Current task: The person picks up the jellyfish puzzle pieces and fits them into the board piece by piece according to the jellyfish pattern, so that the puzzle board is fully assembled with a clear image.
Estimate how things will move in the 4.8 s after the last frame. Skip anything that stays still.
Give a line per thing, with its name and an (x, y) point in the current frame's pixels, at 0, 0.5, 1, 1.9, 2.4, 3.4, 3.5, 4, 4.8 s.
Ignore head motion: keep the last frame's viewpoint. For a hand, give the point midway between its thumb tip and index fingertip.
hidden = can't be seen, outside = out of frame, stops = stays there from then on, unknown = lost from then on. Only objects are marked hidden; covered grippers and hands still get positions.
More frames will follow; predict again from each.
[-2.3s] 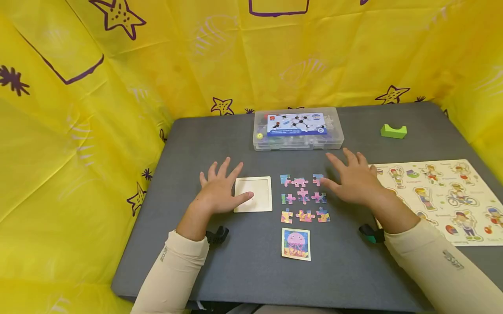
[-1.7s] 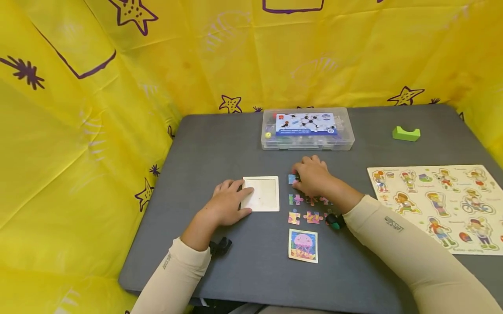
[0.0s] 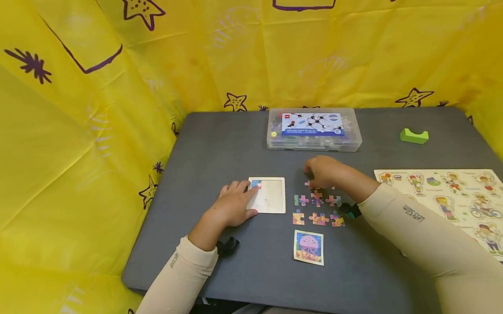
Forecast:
pink jellyfish head puzzle piece: (310, 184) (304, 180) (265, 185) stops
blue and pink corner puzzle piece: hidden hidden hidden hidden (325, 181) (278, 185) stops
green and pink edge puzzle piece: (301, 201) (301, 201) (301, 201) (301, 201) (301, 201) (301, 201) (301, 201) (299, 200) (259, 193)
left hand: (256, 200) (257, 200) (258, 197) (260, 195) (268, 200) (269, 199) (269, 199) (269, 199) (254, 197)
right hand: (305, 180) (306, 180) (265, 183) (317, 177) (325, 179) (277, 182) (279, 182) (302, 202) (262, 193)

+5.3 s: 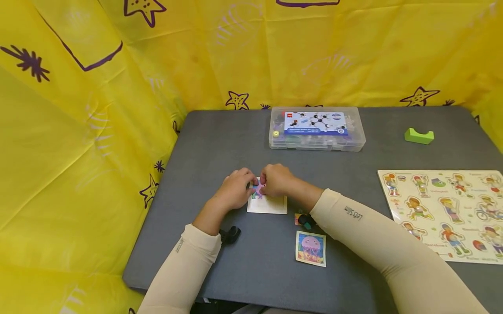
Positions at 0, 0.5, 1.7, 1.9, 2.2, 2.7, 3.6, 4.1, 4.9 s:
pink cross-shaped puzzle piece: (320, 200) (320, 200) (268, 193) (263, 193) (265, 193) stops
pink and blue edge puzzle piece: (337, 202) (337, 202) (337, 202) (337, 202) (337, 202) (337, 202) (337, 202) (328, 195) (278, 195)
left hand: (253, 189) (256, 188) (262, 196) (262, 195) (261, 192) (263, 192) (270, 194) (271, 195) (269, 191)
right hand: (260, 190) (298, 190) (270, 190) (267, 191) (268, 189) (270, 185) (324, 196) (326, 196) (276, 192)

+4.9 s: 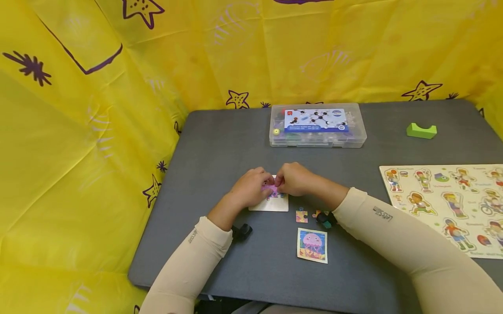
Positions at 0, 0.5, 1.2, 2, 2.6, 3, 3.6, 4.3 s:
yellow-orange corner puzzle piece: (302, 215) (302, 215) (299, 208) (257, 199) stops
left hand: (270, 189) (270, 189) (257, 200) (251, 200) (251, 200) (251, 200) (254, 200) (255, 203)
right hand: (277, 190) (286, 192) (298, 206) (256, 197) (257, 192) (258, 191) stops

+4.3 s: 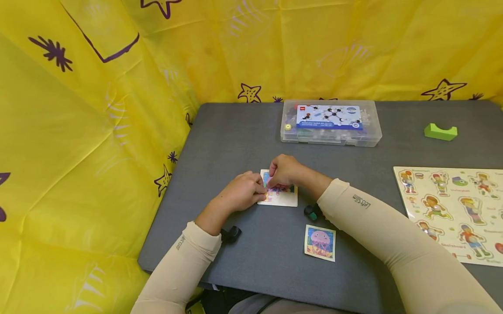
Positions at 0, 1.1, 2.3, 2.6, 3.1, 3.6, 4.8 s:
orange and pink edge puzzle piece: hidden (332, 215) (296, 196) (280, 196) stops
orange and blue corner puzzle piece: (351, 216) (351, 216) (351, 216) hidden hidden hidden (305, 196)
left hand: (264, 197) (260, 190) (263, 194) (263, 197) (264, 196) (267, 195) (279, 195)
right hand: (268, 183) (321, 204) (294, 195) (279, 194) (278, 191) (282, 187) (304, 193)

